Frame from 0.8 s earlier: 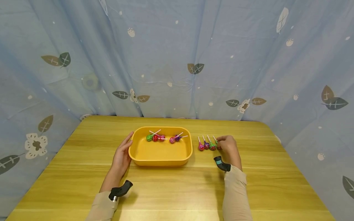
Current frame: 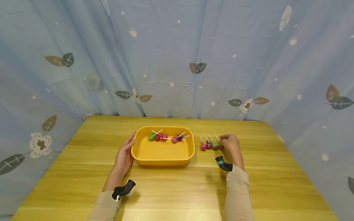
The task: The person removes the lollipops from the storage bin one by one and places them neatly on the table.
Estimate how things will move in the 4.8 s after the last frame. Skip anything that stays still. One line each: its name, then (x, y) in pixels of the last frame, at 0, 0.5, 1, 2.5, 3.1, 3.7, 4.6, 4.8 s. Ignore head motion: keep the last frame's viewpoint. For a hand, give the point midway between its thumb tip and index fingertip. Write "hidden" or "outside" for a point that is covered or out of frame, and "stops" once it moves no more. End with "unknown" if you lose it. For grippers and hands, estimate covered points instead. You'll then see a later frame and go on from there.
green lollipop: (152, 138) (152, 138) (152, 138) (148, 137) (144, 138) (141, 142) (147, 140) (150, 140)
right hand: (219, 140) (217, 134) (198, 131) (147, 136) (143, 136) (139, 140) (144, 140) (147, 140)

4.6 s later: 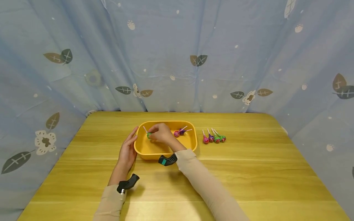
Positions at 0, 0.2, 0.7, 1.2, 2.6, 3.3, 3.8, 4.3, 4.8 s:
green lollipop: (149, 135) (153, 136) (162, 140) (182, 137) (223, 132) (228, 134) (228, 137) stops
right hand: (146, 135) (150, 135) (160, 138) (181, 136) (222, 129) (227, 131) (227, 133) stops

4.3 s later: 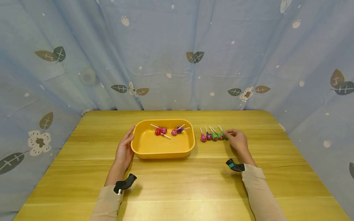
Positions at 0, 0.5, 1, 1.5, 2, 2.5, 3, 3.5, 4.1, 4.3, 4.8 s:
right hand: (224, 132) (226, 131) (222, 125) (194, 121) (166, 122) (160, 127) (159, 128) (156, 129) (156, 134) (156, 133) (162, 129)

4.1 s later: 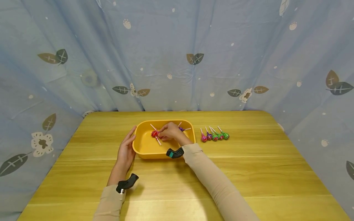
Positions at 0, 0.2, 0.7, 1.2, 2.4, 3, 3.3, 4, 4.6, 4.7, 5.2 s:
pink lollipop: (160, 134) (160, 133) (165, 130) (179, 129) (214, 131) (228, 130) (231, 132) (232, 136) stops
right hand: (157, 135) (157, 134) (163, 130) (178, 128) (214, 128) (228, 128) (230, 130) (232, 134) stops

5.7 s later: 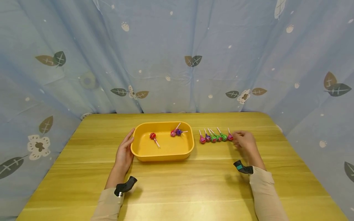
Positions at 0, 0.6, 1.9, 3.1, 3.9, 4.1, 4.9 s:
red lollipop: (153, 136) (153, 136) (153, 136) (152, 138) (158, 136) (159, 136) (175, 135)
right hand: (232, 133) (206, 128) (154, 133) (150, 137) (154, 137) (156, 137) (173, 134)

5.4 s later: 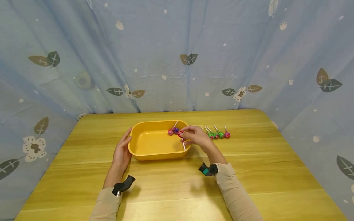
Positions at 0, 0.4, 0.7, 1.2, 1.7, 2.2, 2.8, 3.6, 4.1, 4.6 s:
red lollipop: (180, 134) (189, 130) (195, 127) (210, 123) (224, 125) (234, 127) (235, 131) (232, 134) stops
right hand: (179, 133) (187, 128) (194, 125) (209, 120) (223, 122) (235, 125) (234, 130) (232, 134) (234, 133) (236, 131)

